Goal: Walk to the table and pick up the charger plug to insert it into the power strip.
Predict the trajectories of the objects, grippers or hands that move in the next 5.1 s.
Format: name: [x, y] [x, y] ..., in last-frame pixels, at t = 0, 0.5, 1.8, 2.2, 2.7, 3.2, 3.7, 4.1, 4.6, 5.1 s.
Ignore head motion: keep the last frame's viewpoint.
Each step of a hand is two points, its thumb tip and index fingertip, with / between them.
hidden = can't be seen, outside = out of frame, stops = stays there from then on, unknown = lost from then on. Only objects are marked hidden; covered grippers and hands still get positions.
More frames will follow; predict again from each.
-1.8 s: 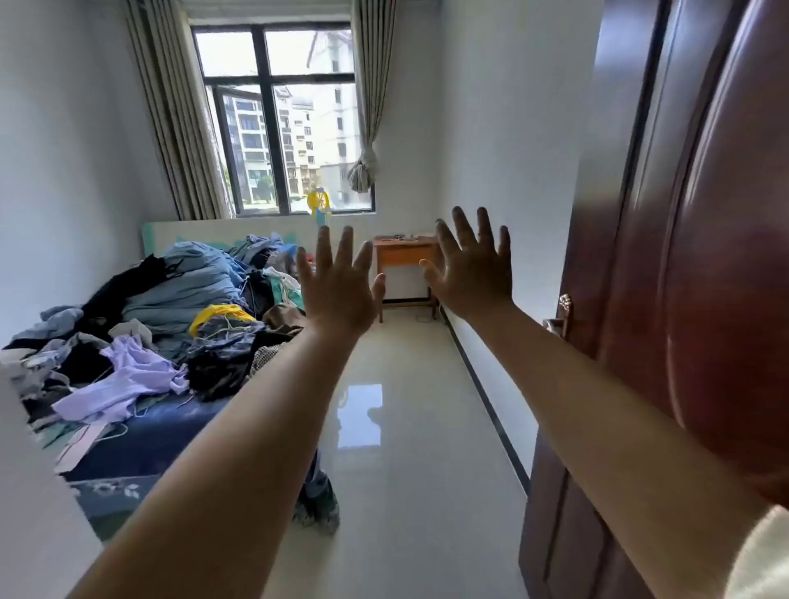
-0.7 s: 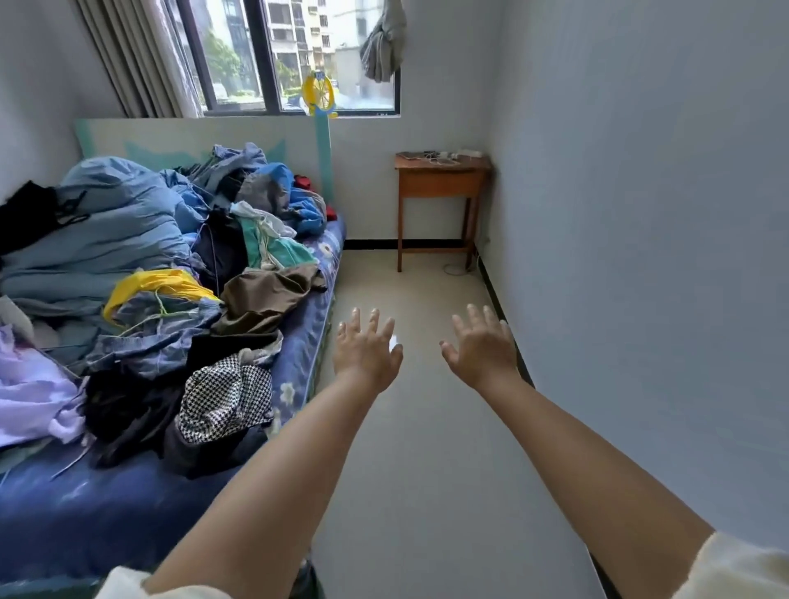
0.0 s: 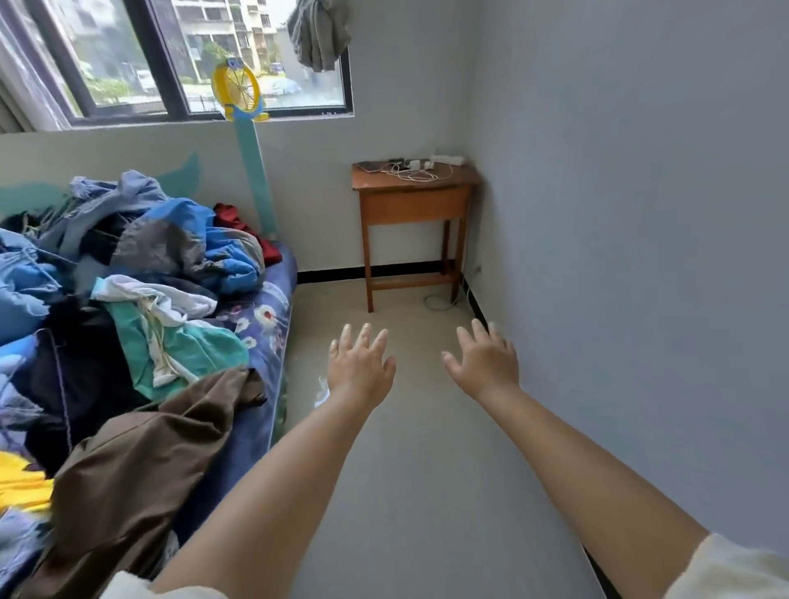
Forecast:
white charger plug: [429, 164] [429, 164] [429, 164] [426, 162] [427, 166] [435, 171] [446, 152] stops
left hand: [391, 352]/[381, 322] [368, 235]/[364, 221] [407, 155]/[405, 150] [417, 162]/[415, 159] [413, 166]/[412, 162] [415, 160]/[411, 160] [424, 163]/[420, 163] [426, 169]/[421, 164] stops
right hand: [445, 351]/[460, 326] [397, 230]/[407, 219] [429, 155]/[434, 154] [425, 156]/[425, 159] [426, 160]/[424, 164] [430, 166]/[431, 165] [443, 151]/[444, 147] stops

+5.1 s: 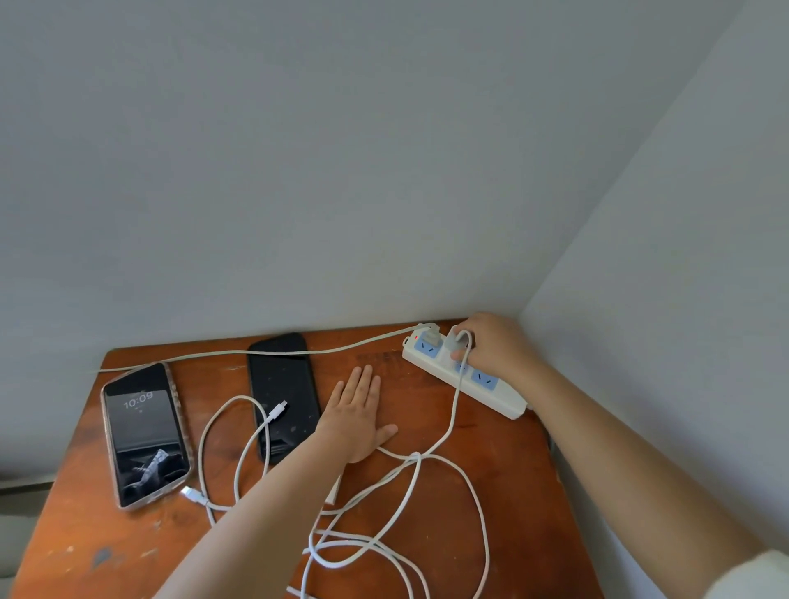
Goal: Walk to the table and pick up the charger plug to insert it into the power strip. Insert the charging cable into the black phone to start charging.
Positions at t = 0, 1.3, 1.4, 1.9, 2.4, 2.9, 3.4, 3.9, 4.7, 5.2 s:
black phone: [285, 395] [285, 395] [285, 395] [285, 395] [285, 395] [285, 395] [285, 395] [285, 395] [287, 399] [277, 414]
white charging cable: [195, 497] [195, 497] [195, 497] [195, 497] [192, 500] [195, 502] [279, 411] [354, 424] [325, 452] [324, 464]
left hand: [394, 422]/[377, 371] [345, 415]/[339, 373] [307, 444]/[303, 396] outside/[175, 505] [173, 581]/[181, 508] [156, 593]/[179, 508] [166, 556]/[187, 528] [271, 455]/[284, 410] [265, 453]/[340, 411] [279, 469]/[338, 404]
right hand: [450, 349]/[453, 332] [469, 375]/[469, 344] [464, 409]/[466, 373] [300, 544]/[306, 523] outside [246, 562]/[246, 535] [269, 441]/[268, 424] [352, 444]/[350, 434] [327, 453]/[324, 448] [327, 497]/[323, 490]

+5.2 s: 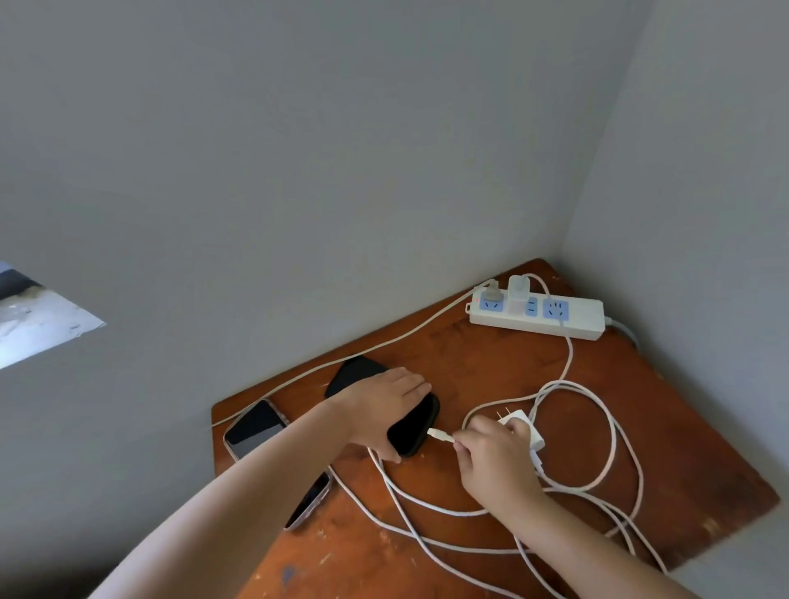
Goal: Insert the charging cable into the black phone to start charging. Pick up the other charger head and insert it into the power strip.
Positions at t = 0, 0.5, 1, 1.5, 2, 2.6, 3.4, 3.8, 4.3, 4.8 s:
white charger plug: [525, 431] [525, 431] [525, 431] [525, 431] [525, 431] [525, 431] [525, 431] [525, 431] [505, 452] [504, 448]
white charging cable: [441, 435] [444, 430] [447, 424] [448, 416] [445, 426] [434, 455] [428, 473] stops
left hand: [406, 450]/[433, 378] [416, 448]/[435, 374] [421, 443]/[435, 369] [426, 440]/[435, 364] [423, 445]/[433, 369] [394, 454]/[438, 396] [395, 455]/[442, 406] [413, 486]/[363, 422] [406, 479]/[361, 429] [407, 479]/[362, 428]
right hand: [459, 459]/[454, 453] [458, 462]/[457, 444] [457, 450]/[458, 436] [459, 438]/[460, 425] [458, 444]/[457, 431] [442, 514]/[450, 499] [486, 494]/[476, 463] [495, 479]/[491, 433] [493, 456]/[520, 411] [500, 453]/[527, 413]

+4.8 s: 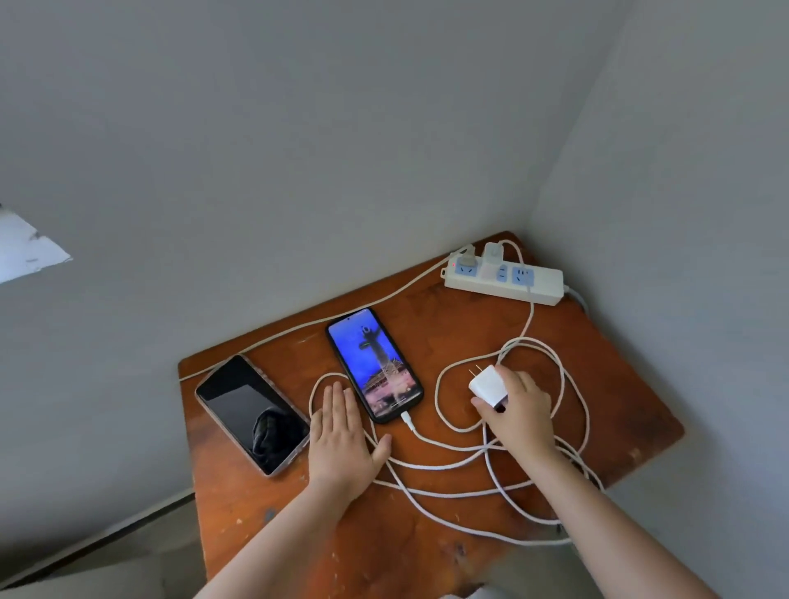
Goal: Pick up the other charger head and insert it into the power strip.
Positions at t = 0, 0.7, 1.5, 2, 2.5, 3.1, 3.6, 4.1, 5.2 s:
white charger plug: [489, 385] [580, 260] [557, 248] [548, 248] [547, 251] stops
left hand: [387, 426]/[344, 381] [480, 350]/[446, 319] stops
right hand: [472, 400]/[497, 366] [549, 274]/[556, 250] [541, 250]/[545, 249] [547, 271]/[533, 240] [541, 252]/[530, 239] [536, 264]/[522, 242] [533, 261]/[522, 243] [527, 281]/[516, 247] [518, 289]/[513, 248]

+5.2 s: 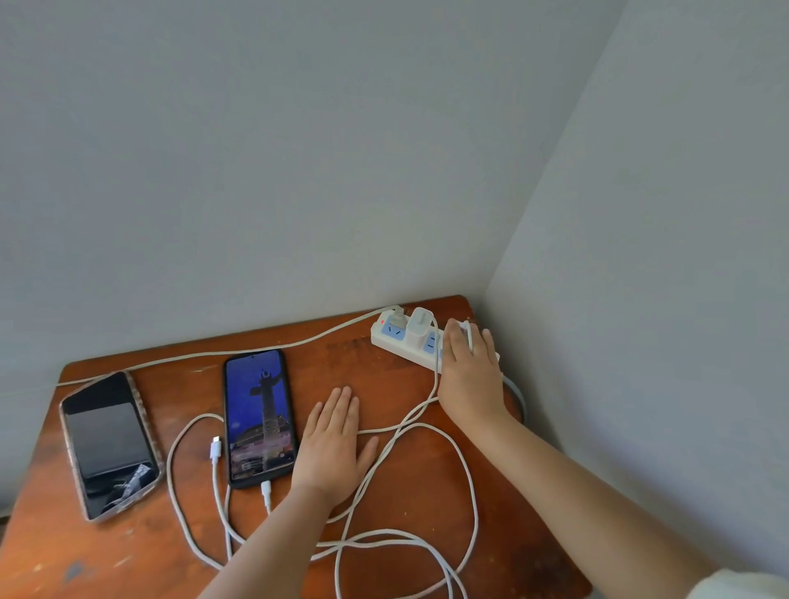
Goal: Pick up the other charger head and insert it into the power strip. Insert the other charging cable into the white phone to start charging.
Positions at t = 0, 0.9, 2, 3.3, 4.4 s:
white phone in a clear case: [111, 445] [111, 445] [111, 445] [111, 445] [76, 483]
white charging cable: [216, 448] [216, 448] [216, 448] [200, 464] [159, 499]
left hand: [378, 427]/[355, 382] [378, 428]/[355, 383] [306, 483]/[304, 431] [113, 583]/[127, 513] [83, 550]/[155, 453]
right hand: [440, 366]/[443, 319] [440, 368]/[448, 320] [407, 547]/[406, 512] [200, 501]/[208, 475] [153, 508]/[167, 497]

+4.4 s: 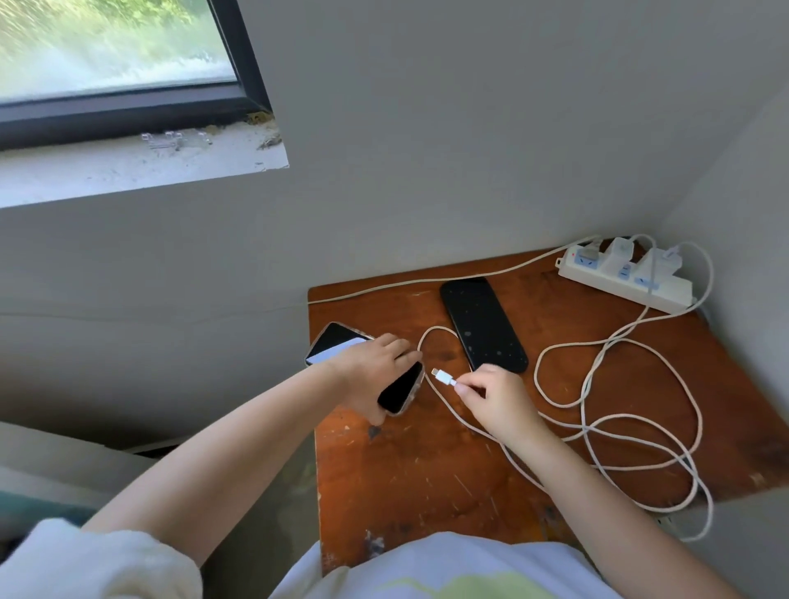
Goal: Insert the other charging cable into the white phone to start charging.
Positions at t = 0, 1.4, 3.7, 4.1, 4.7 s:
white phone in a clear case: [365, 368] [390, 369] hidden [378, 348] [378, 349]
white charging cable: [444, 377] [432, 362] [391, 408] stops
left hand: [388, 413]/[423, 348] [422, 406]/[409, 324] unknown
right hand: [457, 377]/[453, 374] [434, 344]/[428, 343] [459, 411]/[455, 383] [459, 419]/[457, 390] [455, 416]/[454, 385]

